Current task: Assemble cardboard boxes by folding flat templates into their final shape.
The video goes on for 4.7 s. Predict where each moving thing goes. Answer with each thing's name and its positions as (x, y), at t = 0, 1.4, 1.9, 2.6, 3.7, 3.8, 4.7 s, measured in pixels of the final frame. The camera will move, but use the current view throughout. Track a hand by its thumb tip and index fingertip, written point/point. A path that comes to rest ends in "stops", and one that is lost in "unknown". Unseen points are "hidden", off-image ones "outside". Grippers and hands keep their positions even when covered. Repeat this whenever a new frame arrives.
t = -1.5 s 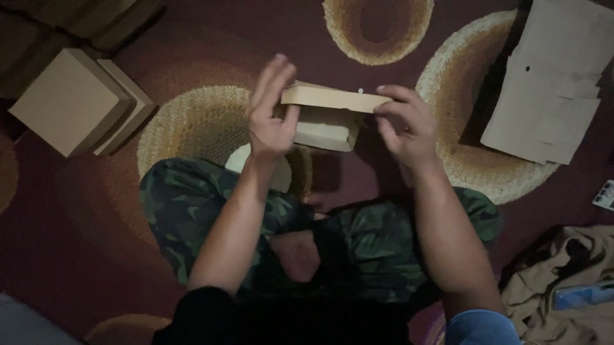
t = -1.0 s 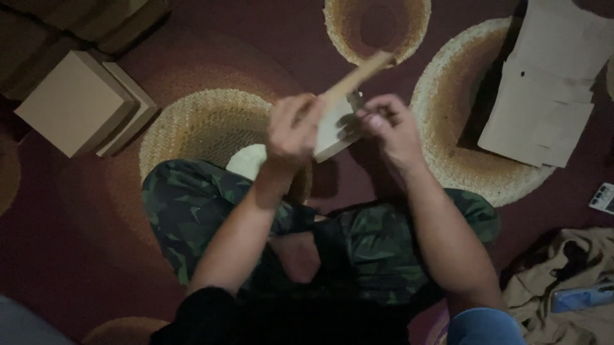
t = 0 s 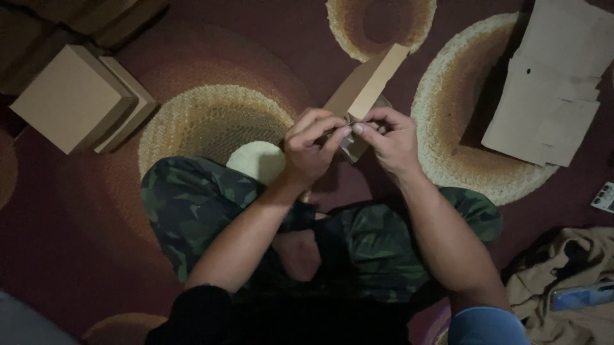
folded brown cardboard box: (363, 99) (362, 100) (357, 99) (338, 83) (358, 84) (356, 85) (356, 105)
left hand: (348, 125)/(345, 123) (350, 129)/(350, 124) (347, 125)/(347, 122) (288, 94)/(285, 77) (344, 129)/(346, 110) (346, 129)/(346, 113) (329, 129)/(340, 88)
right hand: (355, 127)/(362, 120) (351, 130)/(360, 125) (355, 135)/(353, 118) (362, 112)/(394, 89) (352, 123)/(363, 86) (349, 124)/(358, 90) (388, 107)/(405, 75)

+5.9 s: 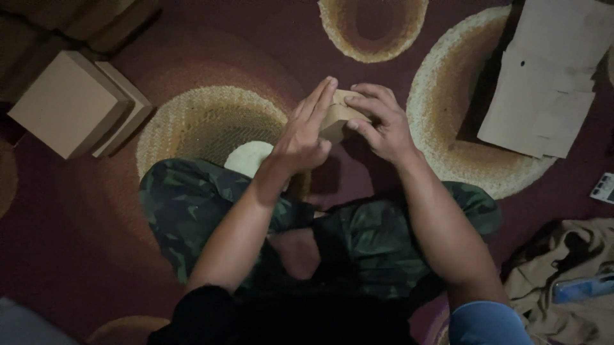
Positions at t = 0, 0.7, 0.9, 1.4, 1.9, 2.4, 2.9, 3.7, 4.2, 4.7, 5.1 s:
folded brown cardboard box: (343, 113) (335, 122) (241, 93) (22, 119) (86, 142) hidden hidden hidden hidden hidden hidden
blue smartphone: (585, 288) (585, 288) (585, 288) (585, 288) (585, 288) (585, 288) (585, 288) (610, 287) (598, 307) (593, 298) (598, 302)
left hand: (323, 136)/(335, 81) (336, 142)/(341, 116) (237, 125)/(223, 94) (94, 112)/(89, 102) (154, 151)/(134, 118) (328, 209)/(321, 187) (343, 211)/(332, 211) (347, 196)/(334, 198) stops
right hand: (347, 122)/(346, 98) (346, 140)/(348, 121) (375, 122)/(393, 94) (351, 135)/(353, 122) (352, 164)/(350, 150) (377, 181)/(382, 149) (578, 214)/outside (598, 283)/(610, 295) outside/(606, 302) outside/(599, 293) outside/(605, 292)

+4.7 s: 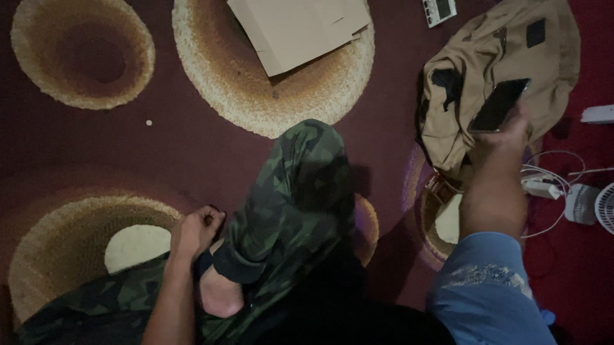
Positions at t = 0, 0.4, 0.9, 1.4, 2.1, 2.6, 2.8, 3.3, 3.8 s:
right hand: (518, 96)/(500, 99) (525, 101)/(498, 97) (516, 99)/(494, 93) (515, 96)/(490, 87) (486, 121)/(492, 115) (496, 108)/(489, 109) (494, 110)/(496, 121) (489, 107)/(503, 118) (491, 121)/(486, 107)

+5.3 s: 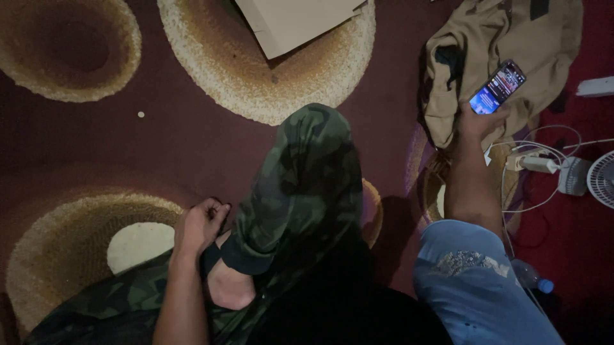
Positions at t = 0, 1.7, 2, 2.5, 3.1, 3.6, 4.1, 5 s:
blue smartphone: (498, 88) (509, 81) (511, 89) (493, 97) (473, 106) stops
cardboard box template with hole: (297, 21) (297, 21) (297, 21) (297, 21) outside outside (75, 63) (40, 114)
left hand: (226, 206)/(219, 217) (223, 204)/(221, 216) (221, 206)/(218, 219) (222, 206)/(212, 221) (214, 213)/(215, 220) (216, 213)/(212, 220) (155, 182)/(145, 170) (174, 167)/(165, 157)
right hand: (464, 101)/(505, 103) (490, 102)/(532, 86) (481, 115)/(535, 96) (452, 79)/(485, 57) (272, 65)/(272, 45) (276, 16)/(283, 16) (144, 125)/(144, 111) (163, 119)/(159, 99)

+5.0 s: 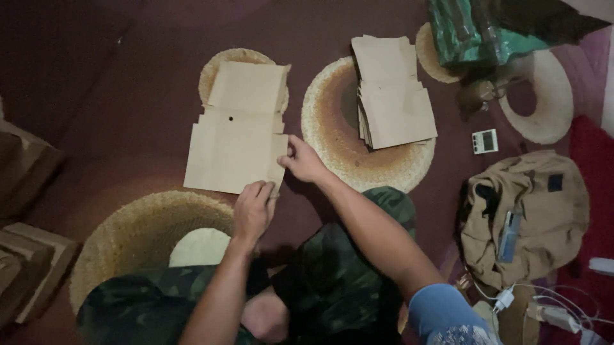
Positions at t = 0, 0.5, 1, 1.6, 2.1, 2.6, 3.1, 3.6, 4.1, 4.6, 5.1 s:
cardboard box template with hole: (240, 129) (237, 111) (218, 116) (190, 136) (187, 145) (197, 146) (197, 148) (201, 148) (202, 151) (230, 144) (227, 134)
left hand: (276, 196)/(274, 187) (242, 178)/(240, 176) (265, 185)/(265, 178) (248, 180)/(243, 176) (253, 180)/(249, 172) (255, 183)/(248, 174) (257, 183)/(251, 173) (255, 183)/(253, 174) (253, 187)/(251, 181) (227, 177)/(207, 171) (230, 178)/(224, 169)
right hand: (280, 162)/(282, 149) (280, 135)/(280, 125) (265, 160)/(265, 147) (262, 175)/(260, 154) (259, 177)/(251, 155) (261, 179)/(253, 155) (261, 178)/(254, 163) (260, 185)/(256, 168) (259, 196)/(261, 182) (290, 158)/(293, 144) (269, 168)/(270, 144)

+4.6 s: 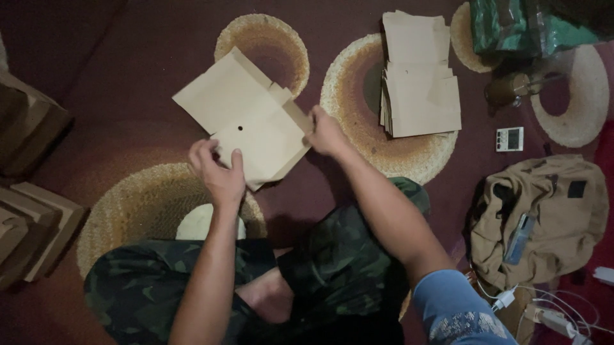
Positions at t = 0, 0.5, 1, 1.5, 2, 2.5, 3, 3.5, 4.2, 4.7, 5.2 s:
cardboard box template with hole: (249, 120) (249, 107) (264, 101) (244, 84) (236, 88) (248, 92) (237, 106) (232, 111) (248, 111) (224, 134) (219, 149)
left hand: (239, 153)/(220, 145) (243, 154)/(237, 144) (250, 155)/(240, 138) (250, 154)/(248, 142) (257, 154)/(241, 141) (260, 157)/(249, 147) (263, 162)/(264, 158) (256, 170)/(251, 172) (266, 165)/(257, 157) (258, 154)/(245, 141) (239, 151)/(230, 143)
right hand: (305, 139)/(310, 124) (285, 148)/(288, 123) (280, 161)/(288, 160) (279, 150)/(282, 148) (274, 153)/(271, 145) (270, 159)/(267, 148) (271, 162)/(264, 154) (280, 150)/(274, 140) (282, 151)/(296, 123) (277, 164)/(261, 125) (266, 165)/(261, 149)

